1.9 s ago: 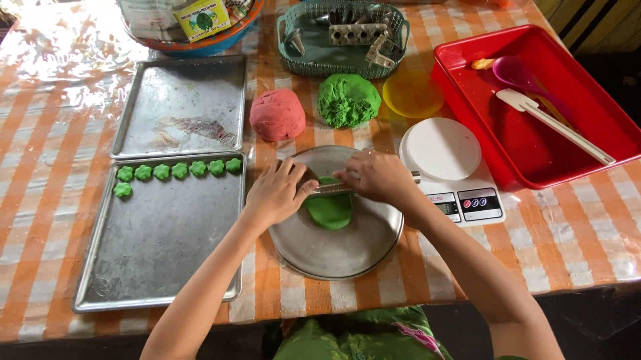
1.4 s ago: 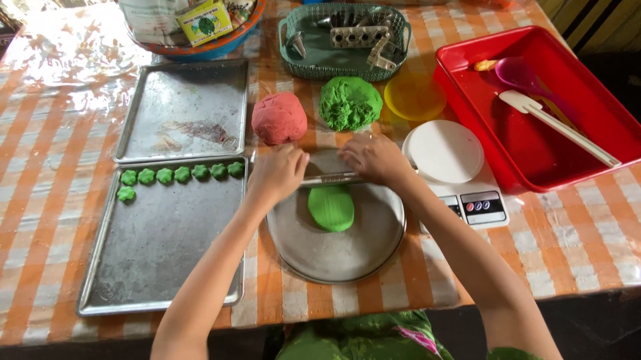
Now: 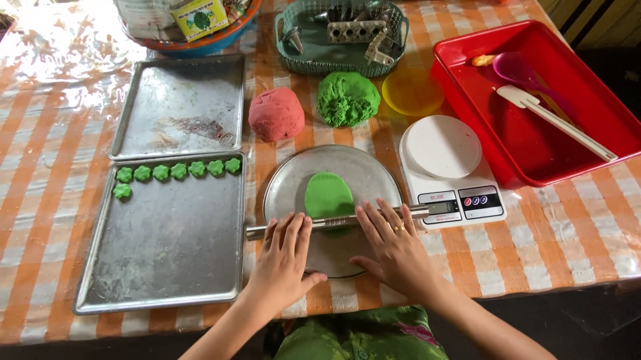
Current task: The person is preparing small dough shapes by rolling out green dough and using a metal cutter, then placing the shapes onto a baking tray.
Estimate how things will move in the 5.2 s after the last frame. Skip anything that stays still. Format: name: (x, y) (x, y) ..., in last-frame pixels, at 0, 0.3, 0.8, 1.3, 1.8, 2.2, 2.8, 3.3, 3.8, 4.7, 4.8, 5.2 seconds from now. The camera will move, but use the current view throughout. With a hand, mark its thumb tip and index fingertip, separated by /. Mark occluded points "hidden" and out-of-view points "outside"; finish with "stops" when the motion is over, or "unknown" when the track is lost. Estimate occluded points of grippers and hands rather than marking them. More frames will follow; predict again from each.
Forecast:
steel rolling pin: (337, 221) (335, 205) (331, 177) (329, 167) (333, 185) (335, 207) (339, 226) (333, 204) (331, 182) (328, 158) (328, 160) (330, 180)
left hand: (327, 276)/(308, 219) (338, 255)/(304, 192) (323, 172)/(303, 159) (305, 148)/(303, 147) (316, 192)/(303, 167) (325, 267)/(306, 196) (321, 265)/(311, 233) (333, 238)/(309, 198) (329, 181)/(303, 154) (304, 132)/(298, 144) (305, 139)/(300, 140) (319, 186)/(302, 161)
right hand: (349, 260)/(357, 210) (335, 229)/(349, 178) (334, 167)/(342, 158) (336, 149)/(342, 139) (342, 187)/(347, 160) (343, 264)/(354, 189) (356, 271)/(359, 225) (341, 230)/(350, 185) (330, 173)/(339, 152) (338, 129)/(355, 137) (341, 133)/(358, 139) (343, 165)/(348, 147)

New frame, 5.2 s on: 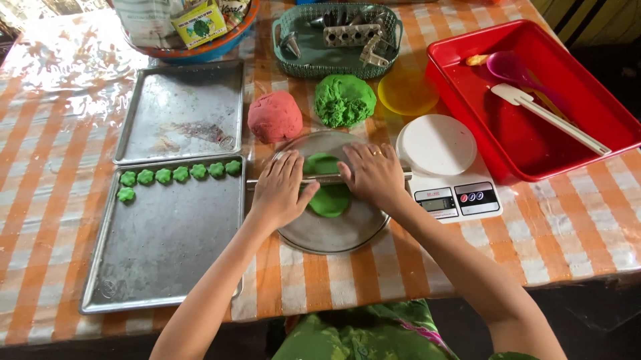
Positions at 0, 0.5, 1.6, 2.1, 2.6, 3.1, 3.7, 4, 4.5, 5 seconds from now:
steel rolling pin: (329, 180) (331, 199) (323, 173) (321, 154) (321, 159) (325, 180) (329, 205) (331, 212) (330, 206) (331, 213)
left hand: (317, 186)/(301, 161) (327, 241)/(303, 194) (323, 174)/(298, 155) (308, 127)/(286, 148) (304, 146)/(301, 147) (321, 241)/(302, 174) (324, 254)/(311, 215) (324, 259)/(313, 220) (321, 244)/(298, 194) (326, 248)/(301, 208)
right hand: (340, 165)/(345, 148) (353, 203)/(352, 176) (328, 151)/(332, 142) (327, 117)/(348, 134) (333, 130)/(350, 138) (340, 173)/(343, 153) (351, 249)/(356, 192) (356, 250)/(358, 206) (357, 223)/(353, 189) (360, 226)/(355, 200)

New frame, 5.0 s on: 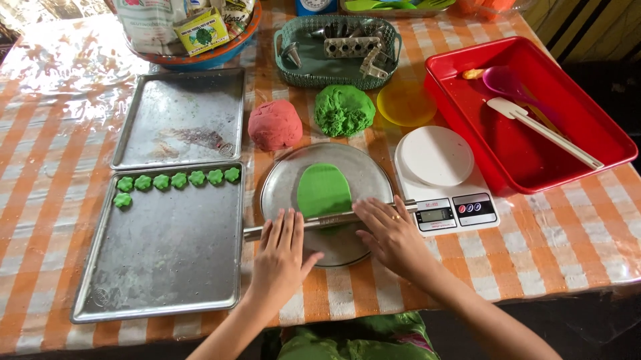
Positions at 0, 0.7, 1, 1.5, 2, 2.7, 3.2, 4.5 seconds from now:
steel rolling pin: (330, 220) (323, 177) (320, 165) (319, 150) (322, 165) (327, 197) (329, 217) (480, 106)
left hand: (325, 256)/(300, 215) (311, 163)/(295, 158) (299, 135)/(281, 158) (295, 112)/(282, 125) (298, 149)/(293, 153) (321, 256)/(302, 193) (320, 256)/(303, 215) (378, 62)/(361, 46)
right hand: (358, 234)/(353, 208) (342, 158)/(352, 160) (336, 129)/(354, 138) (339, 96)/(349, 104) (339, 136)/(353, 126) (350, 213)/(355, 179) (355, 260)/(360, 213) (492, 153)/(501, 136)

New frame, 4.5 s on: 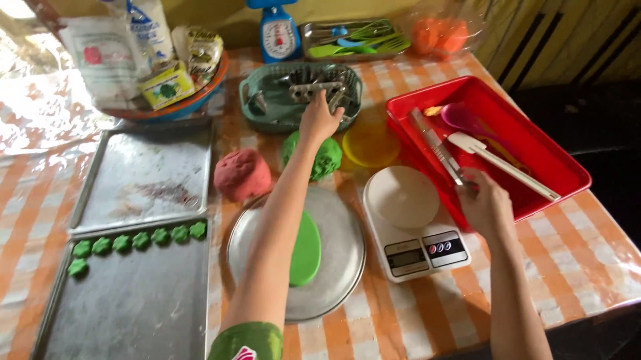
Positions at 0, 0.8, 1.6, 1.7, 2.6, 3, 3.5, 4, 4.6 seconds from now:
steel rolling pin: (439, 148) (432, 185) hidden hidden hidden hidden hidden hidden hidden
metal cutter with black handle: (339, 102) (305, 219) (298, 243) (295, 252) (292, 259) (291, 250) (298, 267) (296, 261) (294, 263)
left hand: (341, 109)/(323, 95) (274, 207)/(280, 206) (297, 333)/(269, 279) (298, 340)/(269, 284) (292, 342)/(266, 287) (333, 278)/(330, 274) (335, 269)/(309, 277) (313, 251)/(343, 253) (339, 253)/(349, 216)
right hand: (457, 191)/(463, 173) (325, 238)/(318, 198) (298, 223)/(288, 227) (294, 231)/(286, 235) (304, 237)/(306, 234) (255, 195)/(255, 194) (240, 212)/(252, 218) (279, 178)/(271, 164) (312, 292)/(306, 237)

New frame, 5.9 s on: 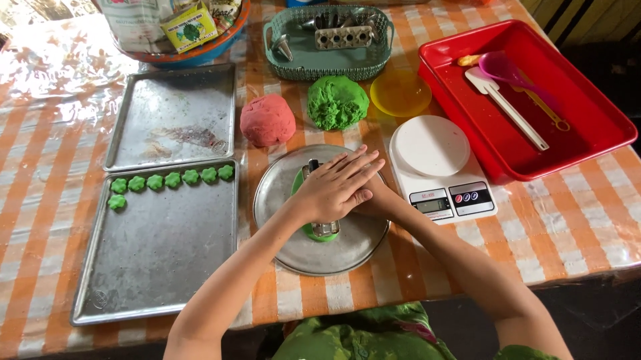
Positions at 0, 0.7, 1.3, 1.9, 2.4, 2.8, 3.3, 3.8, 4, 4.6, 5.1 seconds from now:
flattened green dough sheet: (311, 205) (311, 205) (311, 205) (311, 205) (299, 214) (294, 222) (358, 254) (346, 98) (344, 64) hidden hidden
left hand: (373, 195)/(383, 164) (376, 211)/(366, 197) (373, 215)/(361, 202) (365, 215)/(362, 215) (303, 216)/(297, 168) (290, 228)/(289, 227) (365, 237)/(374, 251) unknown
right hand: (344, 161)/(344, 140) (265, 124)/(254, 115) (333, 72)/(320, 64) (304, 177)/(299, 174) (302, 175)/(298, 170) (301, 174)/(296, 170) (306, 173)/(296, 169) (308, 172)/(297, 170) (307, 174)/(299, 171) (321, 177)/(312, 159) (340, 236)/(331, 210)

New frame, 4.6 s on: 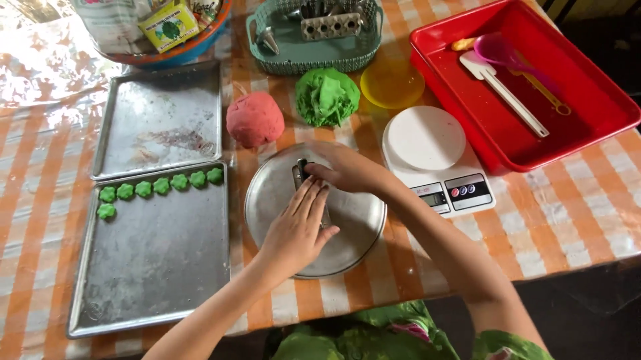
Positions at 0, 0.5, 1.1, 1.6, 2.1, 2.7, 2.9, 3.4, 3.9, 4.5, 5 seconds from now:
metal cutter with black handle: (311, 192) (311, 196) (310, 194) (310, 194) (310, 196) (306, 197) (310, 205) (310, 202) (310, 201) (308, 198) (418, 16)
left hand: (337, 228)/(327, 192) (334, 223)/(329, 190) (330, 224)/(327, 192) (331, 224)/(327, 191) (330, 224)/(327, 192) (331, 224)/(324, 199) (312, 215)/(319, 205) (293, 213)/(298, 186) (314, 257)/(302, 222) (333, 263)/(299, 215) (331, 262)/(299, 214)
right hand: (310, 170)/(301, 152) (334, 229)/(324, 204) (350, 133)/(351, 127) (345, 161)/(349, 126) (334, 210)/(324, 191) (305, 168)/(295, 164) (294, 177)/(285, 174) (297, 182)/(282, 173) (292, 183)/(283, 164) (298, 178)/(290, 155) (426, 56)/outside

